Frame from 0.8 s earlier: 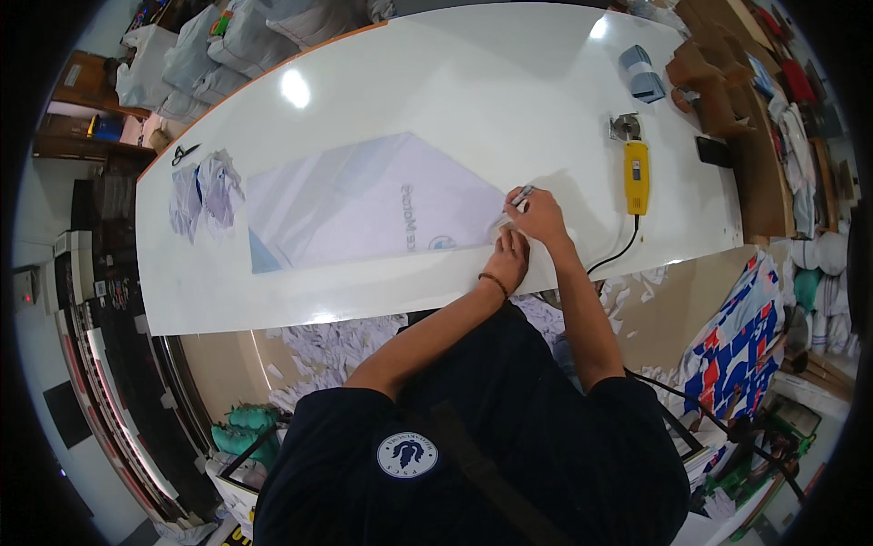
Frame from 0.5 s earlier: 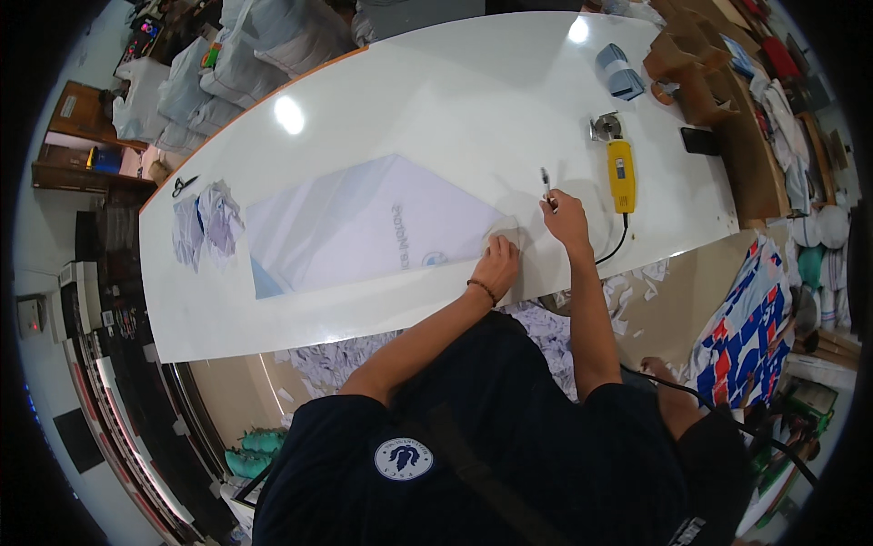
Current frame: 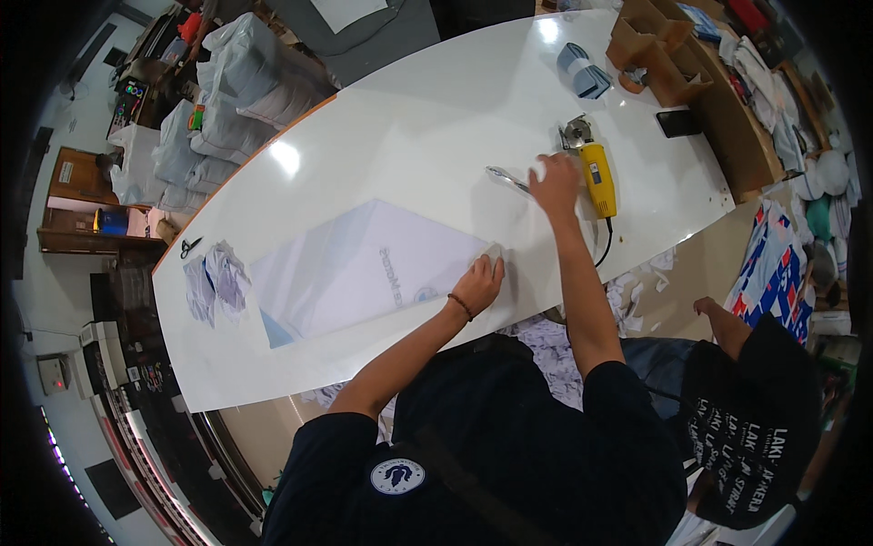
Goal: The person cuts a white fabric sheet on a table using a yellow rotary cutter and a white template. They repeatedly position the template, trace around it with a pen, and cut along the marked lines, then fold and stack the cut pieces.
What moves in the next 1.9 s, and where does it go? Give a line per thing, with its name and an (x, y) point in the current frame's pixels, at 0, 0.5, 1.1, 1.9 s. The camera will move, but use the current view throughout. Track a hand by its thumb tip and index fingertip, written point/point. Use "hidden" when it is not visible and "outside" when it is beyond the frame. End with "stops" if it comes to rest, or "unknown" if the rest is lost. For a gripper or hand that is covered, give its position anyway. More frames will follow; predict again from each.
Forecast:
small white fan-shaped template: (488, 257) (437, 199) (432, 180) (432, 180)
yellow electric rotary cutter: (596, 172) (591, 165) (564, 307) (491, 336)
left hand: (492, 276)/(497, 256) (430, 198)/(425, 184) (345, 235)/(345, 227) (278, 278)/(282, 272)
right hand: (535, 172)/(546, 158) (581, 182)/(603, 185) (545, 323)/(578, 314) (476, 361)/(507, 336)

